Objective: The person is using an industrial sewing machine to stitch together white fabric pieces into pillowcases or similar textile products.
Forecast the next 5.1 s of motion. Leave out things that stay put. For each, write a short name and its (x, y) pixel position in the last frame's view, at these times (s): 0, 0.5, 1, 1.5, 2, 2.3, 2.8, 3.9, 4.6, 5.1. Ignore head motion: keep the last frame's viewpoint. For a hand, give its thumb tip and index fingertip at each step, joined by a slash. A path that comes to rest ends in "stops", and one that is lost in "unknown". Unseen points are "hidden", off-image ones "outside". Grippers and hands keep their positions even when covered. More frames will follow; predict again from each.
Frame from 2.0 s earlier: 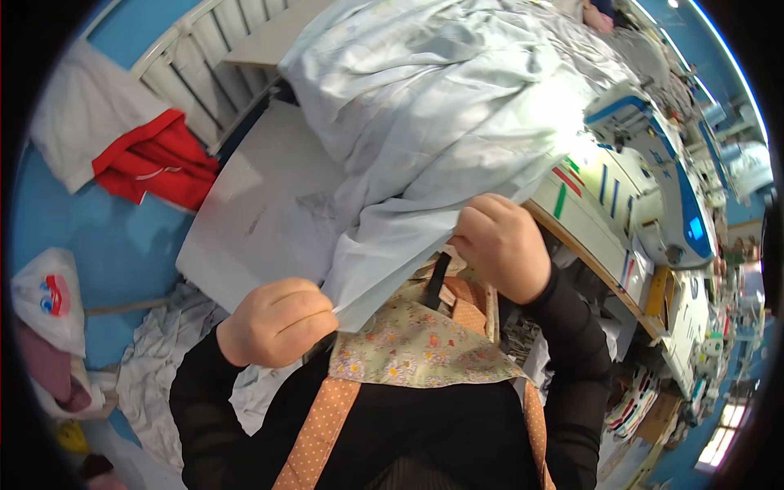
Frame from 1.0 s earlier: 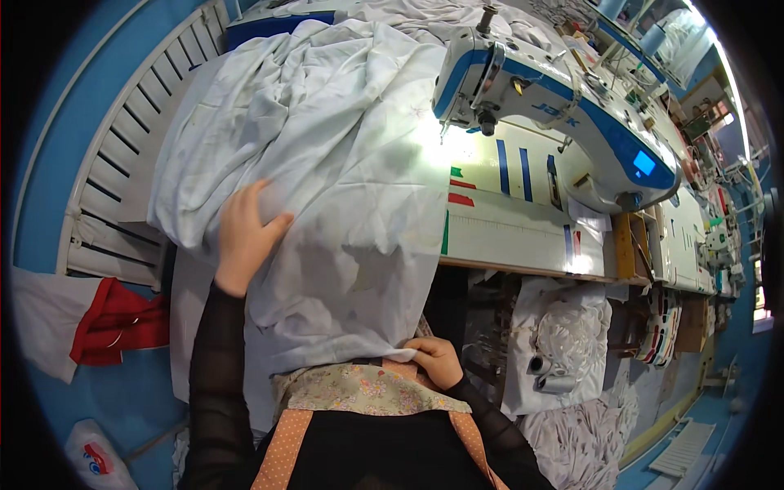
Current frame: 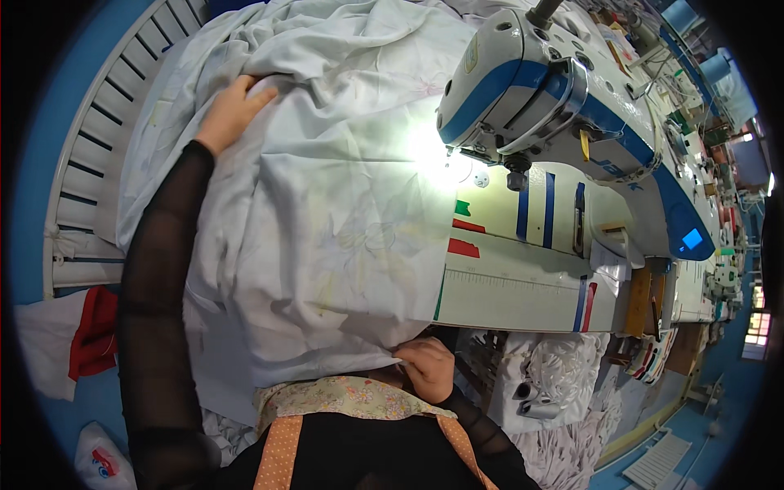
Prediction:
large white fabric: (312, 178) (307, 188) (312, 168) (321, 166) (314, 227) (294, 268) (289, 264) (287, 301) (295, 185) (310, 164)
left hand: (274, 97)/(257, 85) (281, 183)/(272, 164) (303, 96)/(284, 90) (296, 52)/(280, 47) (259, 218)/(262, 175) (372, 407)/(386, 386) (378, 390)/(385, 391) (407, 445)/(415, 439) (256, 209)/(241, 208) (257, 106)/(248, 102)
right hand: (407, 362)/(399, 353) (416, 359)/(407, 350) (421, 332)/(414, 327) (446, 282)/(432, 270) (411, 364)/(406, 354) (412, 387)/(418, 367) (410, 393)/(416, 377) (422, 422)/(419, 430) (412, 375)/(411, 374) (408, 374)/(406, 370)

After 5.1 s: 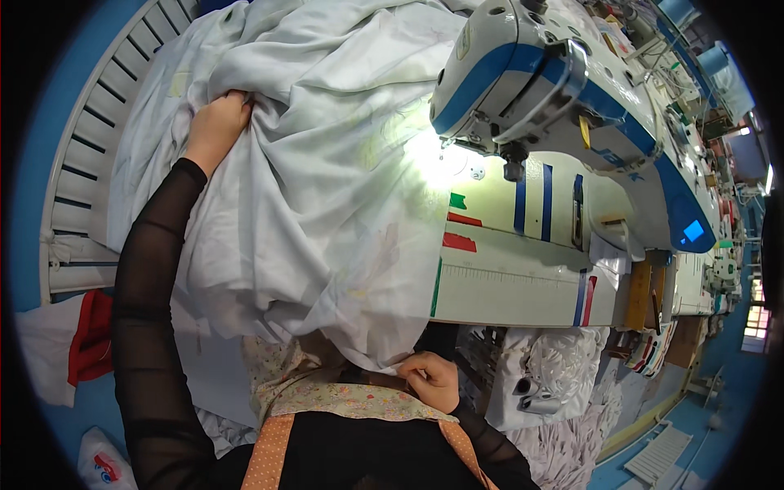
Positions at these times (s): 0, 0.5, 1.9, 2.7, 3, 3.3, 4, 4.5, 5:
large white fabric: (300, 159) (303, 156) (282, 193) (284, 136) (294, 107) (299, 93) (293, 71) (256, 112) (253, 144)
left hand: (247, 102)/(238, 99) (268, 65)/(257, 62) (421, 305)/(432, 265) (395, 294)/(409, 285) (404, 244)/(418, 238) (400, 218)/(410, 203) (207, 12)/(200, 5) (410, 91)/(419, 69) (418, 152)/(428, 128)
right hand: (405, 372)/(403, 368) (423, 361)/(419, 356) (448, 267)/(450, 255) (440, 299)/(431, 281) (447, 260)/(438, 239) (453, 226)/(442, 208) (453, 210)/(444, 197) (459, 203)/(445, 193) (458, 200)/(449, 192)

